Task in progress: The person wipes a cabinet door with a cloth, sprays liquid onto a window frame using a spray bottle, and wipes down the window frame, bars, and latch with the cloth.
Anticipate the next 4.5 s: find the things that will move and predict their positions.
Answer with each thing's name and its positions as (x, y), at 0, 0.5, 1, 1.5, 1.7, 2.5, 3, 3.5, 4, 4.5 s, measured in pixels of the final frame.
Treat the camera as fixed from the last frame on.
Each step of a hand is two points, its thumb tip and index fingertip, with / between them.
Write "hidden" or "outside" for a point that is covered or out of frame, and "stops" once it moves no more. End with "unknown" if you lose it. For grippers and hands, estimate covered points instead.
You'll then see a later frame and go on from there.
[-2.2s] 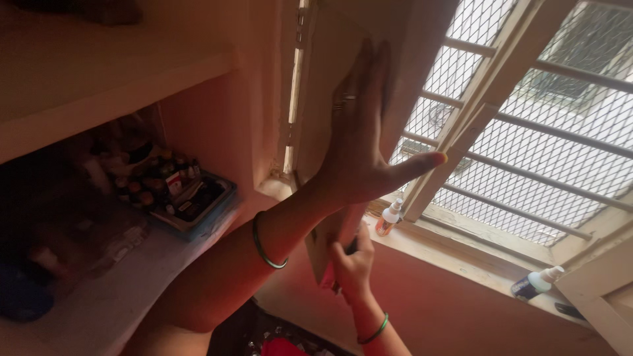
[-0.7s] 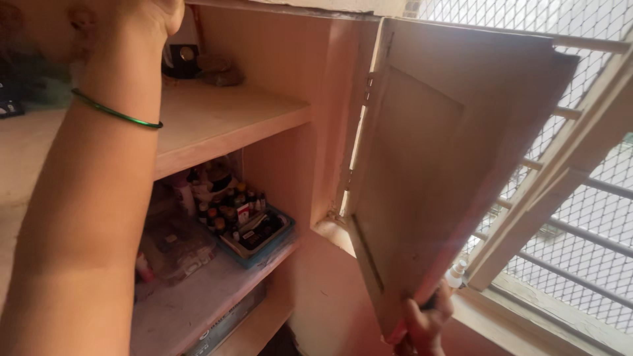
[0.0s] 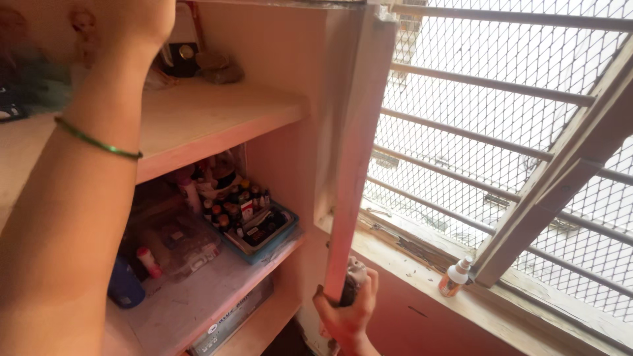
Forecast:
brown patterned cloth: (352, 281) (443, 309) (311, 157) (352, 131) (350, 133) (272, 166) (247, 156) (310, 150) (300, 148) (272, 167)
beige paneled wooden shutter: (358, 148) (420, 196) stops
cream painted wooden shutter: hidden hidden hidden (285, 36) (285, 40) (288, 59) (273, 49) (275, 50) (280, 58) (277, 59)
right hand: (325, 290)/(347, 274) (389, 306)/(399, 296) (325, 115)/(334, 106) (349, 72)/(363, 67) (351, 68)/(364, 67) (230, 90)/(233, 78) (281, 89)/(280, 71) (288, 88)/(290, 72) (273, 88)/(276, 74) (297, 92)/(299, 78)

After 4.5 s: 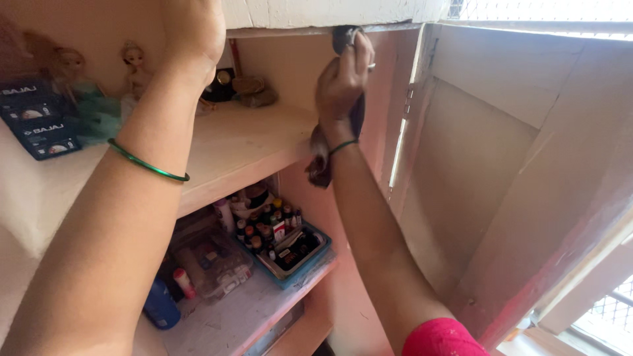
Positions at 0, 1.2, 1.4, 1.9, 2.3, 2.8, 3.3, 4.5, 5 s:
brown patterned cloth: (324, 143) (355, 136) (366, 150) (407, 112) (376, 154) (359, 175) (322, 213) (345, 248) (335, 204)
cream painted wooden shutter: (316, 13) (317, 21) (316, 21) (322, 30) (318, 33) (314, 46) hidden hidden hidden
left hand: (222, 8)/outside (221, 16)/(191, 9) (220, 19)/(191, 12) (217, 21)/(188, 15) (216, 25)/(188, 20) (214, 26)/(182, 21) (322, 128)/(278, 109) (310, 207)/(301, 203) unknown
right hand: (345, 53)/(346, 34) (374, 54)/(381, 35) (394, 56)/(394, 39) (395, 67)/(406, 47) (411, 55)/(425, 42) (367, 81)/(376, 60) (356, 173)/(344, 127) (400, 202)/(390, 194) (309, 133)/(354, 79)

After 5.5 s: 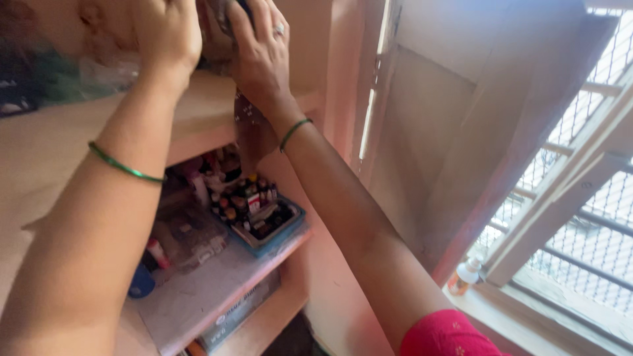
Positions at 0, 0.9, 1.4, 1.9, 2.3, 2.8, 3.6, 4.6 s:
brown patterned cloth: (252, 124) (245, 101) (236, 97) (251, 95) (284, 95) (273, 82) (332, 82) (355, 90)
cream painted wooden shutter: hidden outside outside outside outside outside (275, 3) (295, 20)
left hand: outside outside outside outside outside outside outside/(199, 40) (215, 8)/(218, 13)
right hand: (233, 44)/(226, 3) (208, 29)/outside (194, 17)/outside (228, 19)/outside (293, 16)/outside (203, 45)/(194, 21) (336, 37)/(347, 22) (342, 59)/(351, 49)

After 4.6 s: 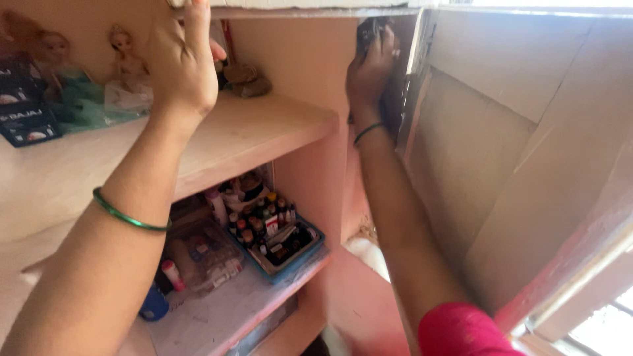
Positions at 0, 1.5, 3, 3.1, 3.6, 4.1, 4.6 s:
brown patterned cloth: (384, 79) (313, 113) (378, 39) (377, 31) (252, 72) (360, 4) (357, 36)
cream painted wooden shutter: (302, 5) outside outside outside outside outside outside
left hand: (195, 2)/(204, 8) outside outside outside outside outside outside
right hand: (366, 43)/(377, 30) (326, 25)/outside outside outside outside outside outside

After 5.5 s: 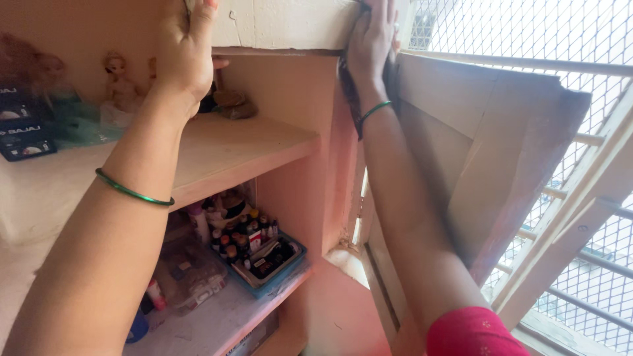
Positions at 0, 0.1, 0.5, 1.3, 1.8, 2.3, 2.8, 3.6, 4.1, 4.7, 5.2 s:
brown patterned cloth: (356, 84) (353, 81) (307, 175) outside outside outside outside (396, 344) (352, 160) (371, 138) (357, 204)
beige paneled wooden shutter: (475, 178) (475, 178) (475, 178) (475, 178) (475, 178) (434, 250) (437, 277) (269, 223) (264, 198) (265, 193) (265, 198)
left hand: outside/(215, 1) (208, 0)/(216, 4) (265, 101)/(234, 76) outside outside outside/(470, 337) outside/(515, 330) (198, 298)/(194, 272) (173, 276)/(187, 272) (177, 280)/(188, 271) (181, 285)/(184, 266)
right hand: (368, 16)/outside (351, 21)/outside (362, 134)/(349, 112) outside outside outside outside (409, 322)/(407, 312) (354, 159)/(374, 143) (345, 139)/(336, 128) (351, 213)/(348, 199)

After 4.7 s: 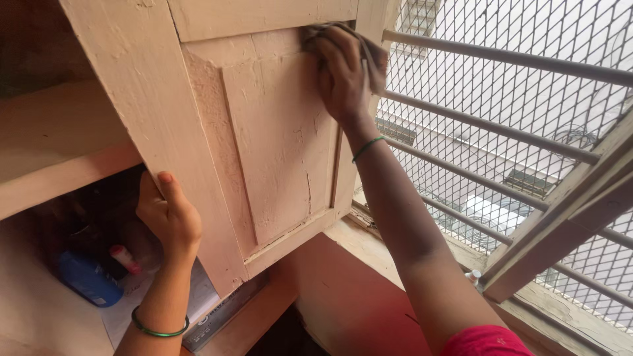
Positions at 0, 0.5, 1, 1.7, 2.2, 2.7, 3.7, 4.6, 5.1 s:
brown patterned cloth: (351, 54) (340, 135) (323, 57) (287, 70) (285, 176) (349, 341) (412, 310) (403, 334) outside
beige paneled wooden shutter: (252, 124) (252, 129) (253, 127) (241, 129) (236, 138) (275, 187) (362, 231) stops
white spray bottle with orange label: (473, 280) (473, 280) (473, 280) (473, 280) (473, 280) (473, 280) (470, 301) outside outside
left hand: (164, 174)/(175, 179) (166, 176)/(172, 173) (173, 177)/(168, 165) (167, 184)/(163, 167) (160, 184)/(159, 172) (214, 220)/(195, 203) (413, 302)/(411, 297) (392, 318)/(393, 318) (392, 353)/(394, 352)
right hand: (326, 57)/(317, 42) (334, 144)/(332, 129) (281, 78)/(289, 34) (238, 119)/(232, 80) (289, 160)/(281, 140) (347, 307)/(339, 293) (453, 300)/(488, 300) outside outside

